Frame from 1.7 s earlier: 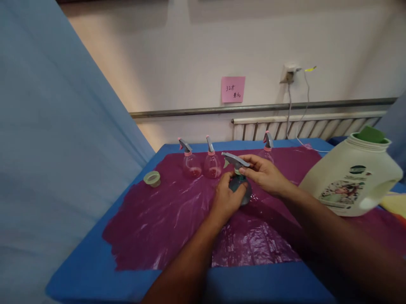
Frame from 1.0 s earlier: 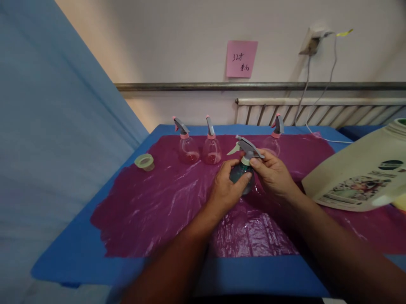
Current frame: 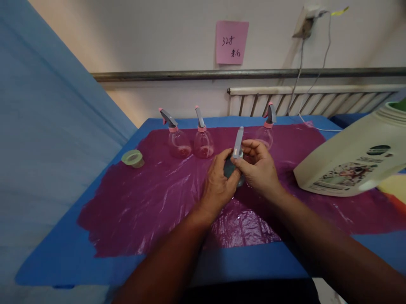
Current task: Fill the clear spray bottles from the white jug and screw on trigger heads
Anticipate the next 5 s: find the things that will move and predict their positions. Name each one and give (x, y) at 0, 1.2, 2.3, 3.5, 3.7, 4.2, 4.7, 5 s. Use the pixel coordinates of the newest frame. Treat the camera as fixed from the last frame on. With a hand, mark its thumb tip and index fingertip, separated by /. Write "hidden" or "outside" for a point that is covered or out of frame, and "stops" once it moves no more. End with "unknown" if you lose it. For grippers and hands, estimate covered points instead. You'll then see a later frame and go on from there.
teal spray bottle with grey trigger head: (233, 168) (234, 169) (231, 166) (234, 168) (234, 168) (232, 159) (234, 140) (235, 132)
left hand: (239, 167)/(233, 151) (240, 167)/(236, 147) (237, 169)/(233, 145) (213, 154)/(219, 186) (212, 154)/(218, 185) (227, 162)/(224, 172) (229, 166)/(227, 173) (224, 162)/(225, 168)
right hand: (230, 158)/(241, 145) (239, 160)/(242, 139) (232, 156)/(234, 147) (258, 152)/(261, 178) (249, 153)/(250, 161) (228, 145)/(233, 141) (236, 127)/(240, 119) (224, 131)/(223, 112)

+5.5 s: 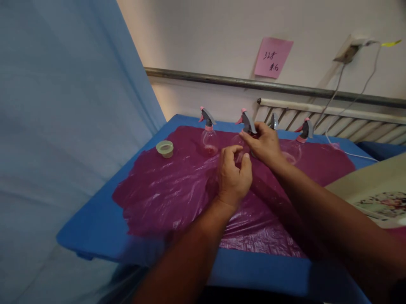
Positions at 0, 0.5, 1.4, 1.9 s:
clear pink spray bottle: (240, 152) (267, 176) (265, 181) (267, 183)
grey and pink trigger head: (247, 122) (284, 153) stops
left hand: (245, 155)/(243, 150) (274, 183)/(272, 163) (279, 189)/(266, 160) (282, 193)/(268, 159)
right hand: (241, 133)/(245, 130) (274, 167)/(277, 159) (280, 173)/(291, 146) (280, 175)/(294, 146)

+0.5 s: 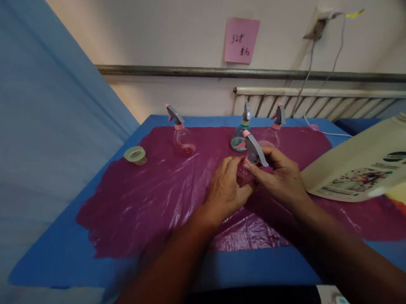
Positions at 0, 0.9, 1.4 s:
left hand: (251, 179)/(246, 160) (255, 186)/(240, 157) (258, 189)/(242, 156)
right hand: (245, 164)/(249, 155) (252, 170)/(260, 140) (252, 172)/(262, 139)

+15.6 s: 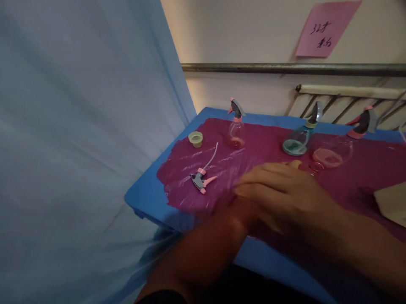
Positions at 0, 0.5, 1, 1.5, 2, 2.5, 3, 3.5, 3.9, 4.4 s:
grey and pink trigger head: (200, 181) (202, 185) outside (350, 154) (331, 163) (326, 168) (325, 165) (324, 167) (316, 163) (332, 166)

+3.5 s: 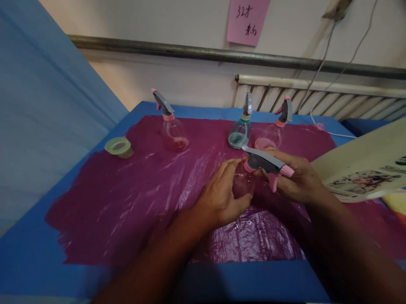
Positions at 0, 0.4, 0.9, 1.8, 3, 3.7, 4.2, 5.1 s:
grey and pink trigger head: (265, 162) (259, 160) (270, 160) (267, 159) (272, 158) (268, 157) stops
left hand: (250, 194)/(246, 162) (249, 192)/(246, 153) (248, 193)/(249, 158) (248, 194)/(246, 155) (250, 195)/(252, 157) (252, 195)/(250, 163) (253, 193)/(254, 156) (253, 192)/(244, 155)
right hand: (260, 174)/(249, 164) (255, 169)/(254, 162) (255, 171)/(264, 157) (259, 173)/(255, 154) (267, 173)/(252, 153) (256, 175)/(250, 160) (253, 167)/(263, 163) (265, 171)/(249, 162)

